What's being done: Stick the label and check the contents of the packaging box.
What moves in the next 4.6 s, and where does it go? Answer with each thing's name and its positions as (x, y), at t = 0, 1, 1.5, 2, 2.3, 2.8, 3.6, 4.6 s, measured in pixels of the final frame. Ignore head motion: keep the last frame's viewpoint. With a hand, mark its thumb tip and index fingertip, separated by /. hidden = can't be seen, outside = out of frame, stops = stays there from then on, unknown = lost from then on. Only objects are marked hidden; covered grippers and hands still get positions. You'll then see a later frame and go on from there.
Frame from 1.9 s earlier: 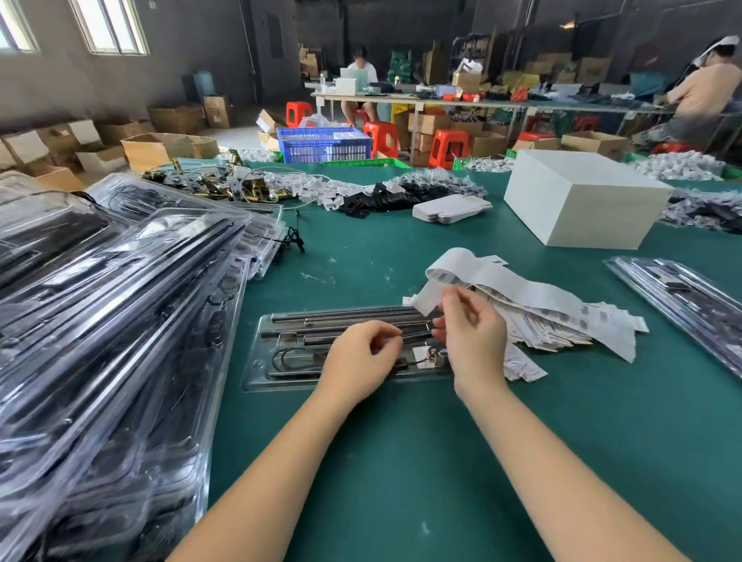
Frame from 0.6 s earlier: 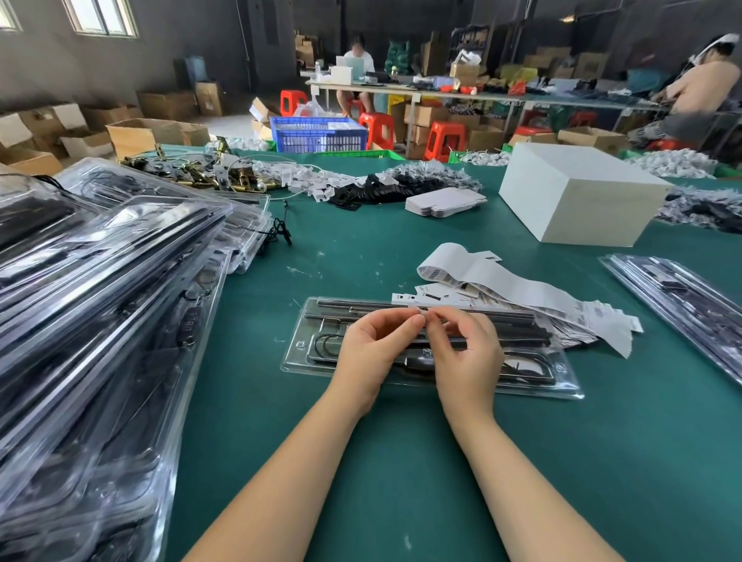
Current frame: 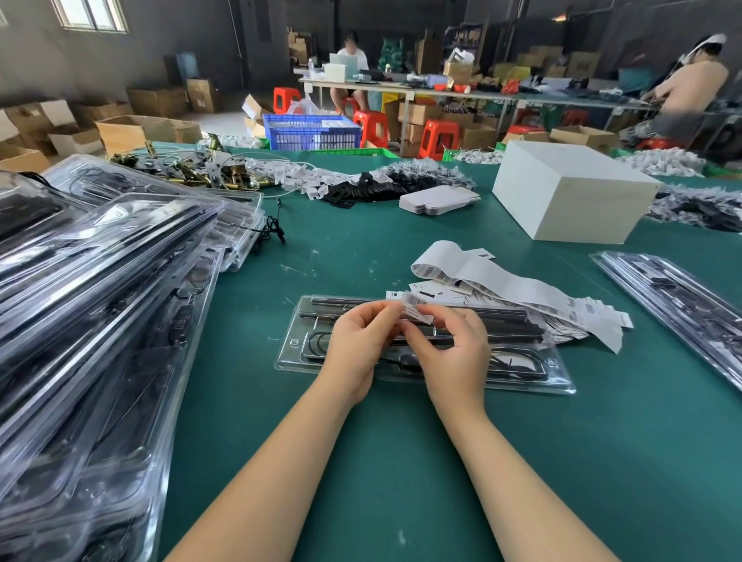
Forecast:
white barcode label: (415, 314) (398, 311) (356, 312) (358, 316) (359, 317) (351, 342) stops
left hand: (397, 304)/(406, 306) (380, 310)/(378, 325) (338, 302)/(338, 319) (341, 305)/(340, 325) (341, 305)/(339, 326) (332, 329)/(326, 346) (328, 333)/(334, 329) (298, 333)/(309, 310)
right hand: (406, 319)/(417, 305) (410, 315)/(411, 318) (412, 304)/(403, 319) (378, 311)/(382, 334) (380, 304)/(380, 332) (363, 330)/(372, 351) (359, 338)/(363, 331) (363, 361)/(363, 333)

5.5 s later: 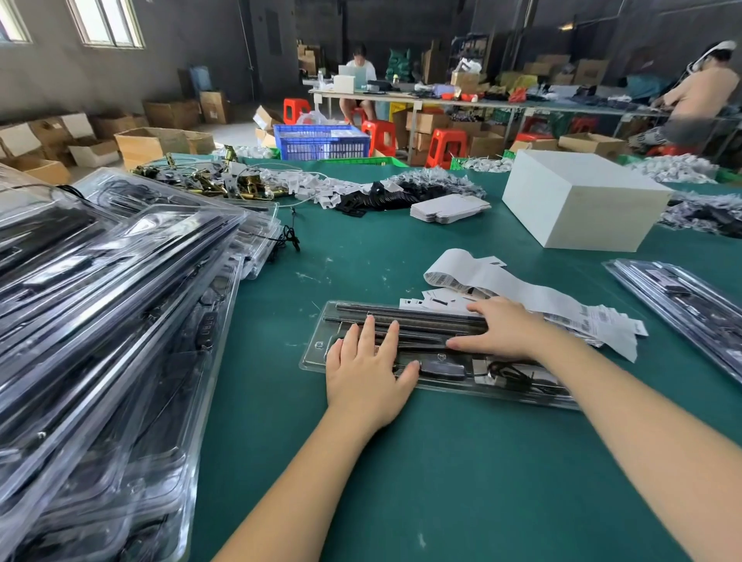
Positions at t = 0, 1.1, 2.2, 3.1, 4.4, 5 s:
clear blister pack with black rods and white card: (446, 353) (428, 313) (387, 335) (378, 328) (409, 361) (425, 377)
left hand: (417, 358)/(391, 314) (408, 304)/(355, 286) (359, 327)/(375, 318) (354, 326)/(373, 317) (381, 333)/(397, 332) (397, 343)/(421, 347)
right hand: (447, 344)/(467, 307) (460, 319)/(455, 297) (501, 351)/(501, 361) (494, 382)/(496, 373) (461, 342)/(452, 365) (431, 329)/(436, 348)

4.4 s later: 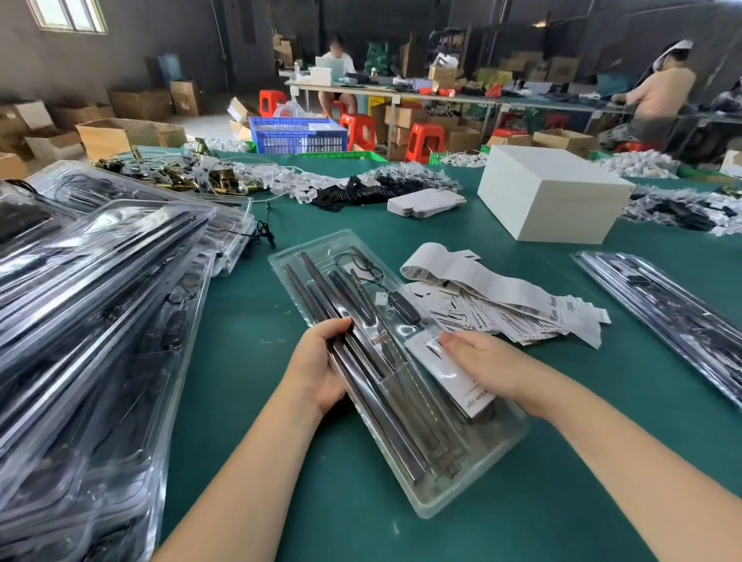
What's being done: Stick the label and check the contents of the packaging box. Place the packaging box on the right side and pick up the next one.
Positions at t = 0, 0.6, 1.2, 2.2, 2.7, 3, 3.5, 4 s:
clear blister pack with black rods and white card: (383, 353) (398, 369) (400, 372) (400, 380) (413, 366) (669, 239) (696, 315) hidden
left hand: (356, 327)/(371, 326) (371, 336)/(395, 339) (380, 342)/(393, 341) (388, 353)/(376, 334) (378, 321)/(389, 326) (371, 320)/(378, 314) stops
right hand: (433, 334)/(426, 357) (404, 322)/(410, 340) (407, 348)/(409, 346) (428, 330)/(415, 353) (446, 316)/(432, 313) (667, 172)/(652, 158) (716, 276)/(731, 222) unknown

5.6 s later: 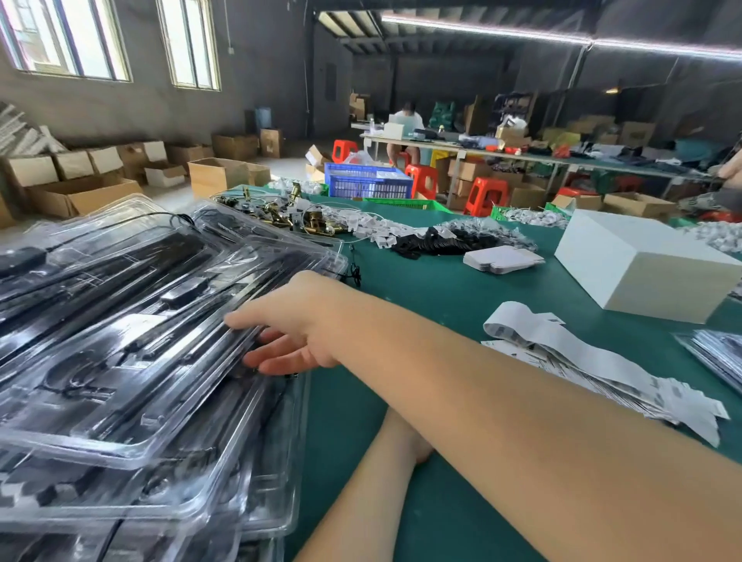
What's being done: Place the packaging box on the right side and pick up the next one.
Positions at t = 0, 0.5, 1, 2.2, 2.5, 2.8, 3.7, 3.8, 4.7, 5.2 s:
clear blister pack with black rods: (185, 342) (233, 299) (438, 262) (665, 349) (587, 434) (555, 431) (513, 421) (516, 416) (576, 356) (557, 381)
black USB cable: hidden hidden (329, 215) (557, 280) (464, 348) (419, 335) (351, 356) (353, 356) (372, 384) (551, 532)
right hand: (227, 318)/(260, 304) (293, 259)/(289, 259) (462, 242)/(449, 260) (653, 320)/(629, 343) (587, 407)/(572, 399) (572, 410)/(552, 385) (519, 412)/(524, 375) (493, 459)/(503, 410) (551, 356)/(562, 369) (593, 345)/(581, 345)

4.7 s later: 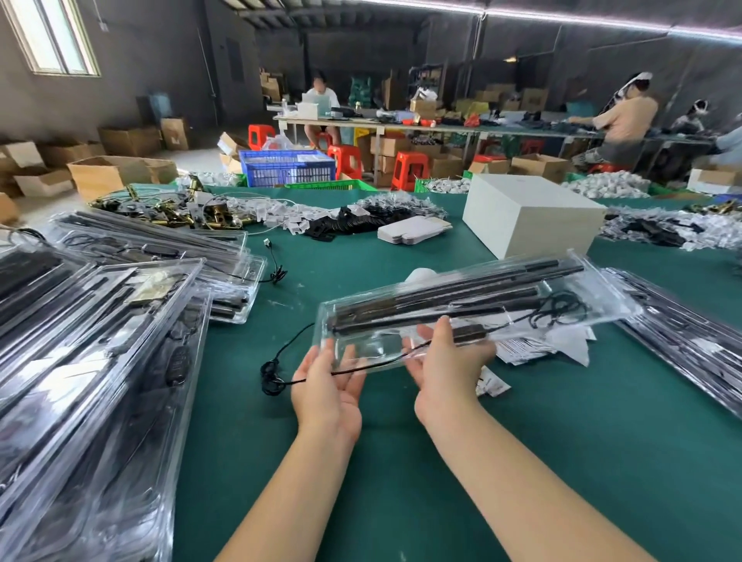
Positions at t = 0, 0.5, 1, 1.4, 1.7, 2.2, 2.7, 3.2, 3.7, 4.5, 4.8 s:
clear blister pack with black rods: (470, 311) (454, 334) (364, 347) (361, 346) (358, 351) (362, 352) (373, 356) stops
black USB cable: (274, 375) (454, 473) (449, 460) (528, 458) (482, 386) (504, 470) (502, 492) (503, 488) (476, 492) (476, 501) (476, 502)
left hand: (335, 346)/(322, 342) (326, 320)/(352, 330) (354, 355)/(346, 349) (353, 356)/(347, 347) (351, 362)/(344, 353) (350, 362)/(346, 355) (355, 361)/(363, 340) (361, 364)/(363, 340) (362, 363)/(367, 343) (362, 365)/(367, 349) (364, 371)/(383, 349)
right hand: (439, 315)/(452, 325) (473, 298)/(468, 300) (400, 315)/(385, 338) (474, 387)/(471, 392) (470, 350)/(495, 369) (426, 359)/(417, 368) (430, 412)/(419, 402) (428, 444)/(437, 437) (410, 429)/(403, 418) (406, 437)/(401, 433) (402, 444)/(405, 424)

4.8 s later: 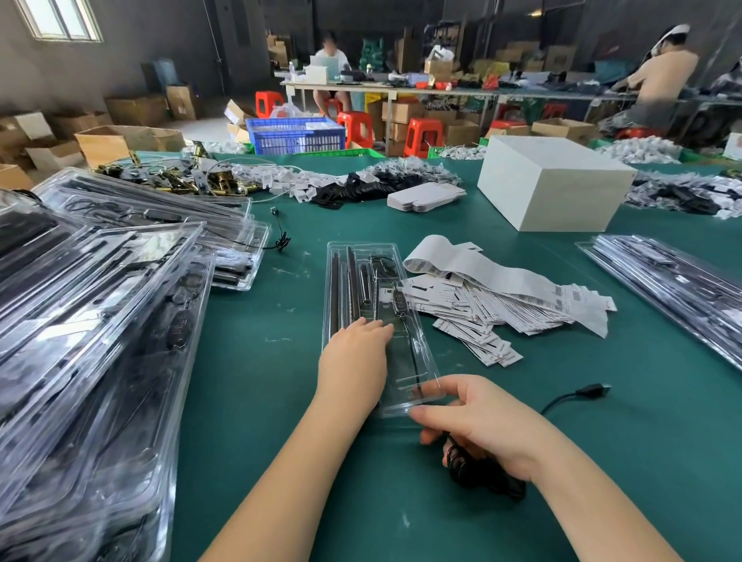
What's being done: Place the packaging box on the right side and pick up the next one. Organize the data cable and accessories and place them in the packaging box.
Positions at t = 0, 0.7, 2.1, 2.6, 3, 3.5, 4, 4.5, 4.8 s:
clear blister pack with black rods: (374, 324) (372, 322) (329, 320) stops
black USB cable: (482, 470) (503, 370) (495, 405) (512, 411) (476, 339) (389, 299) (410, 317) (419, 313) (411, 302)
left hand: (370, 339)/(390, 317) (375, 349)/(409, 327) (412, 353)/(435, 343) (509, 419)/(506, 397) (467, 346)/(481, 317) (389, 316)/(389, 296) (412, 334)/(421, 307) (413, 329)/(412, 348) (400, 309)/(421, 330)
right hand: (407, 412)/(411, 392) (468, 364)/(463, 363) (577, 380)/(579, 354) (581, 368)/(566, 333) (544, 328)/(540, 322) (497, 261)/(489, 269) (505, 275)/(495, 266) (486, 289)/(511, 271) (442, 318)/(433, 308)

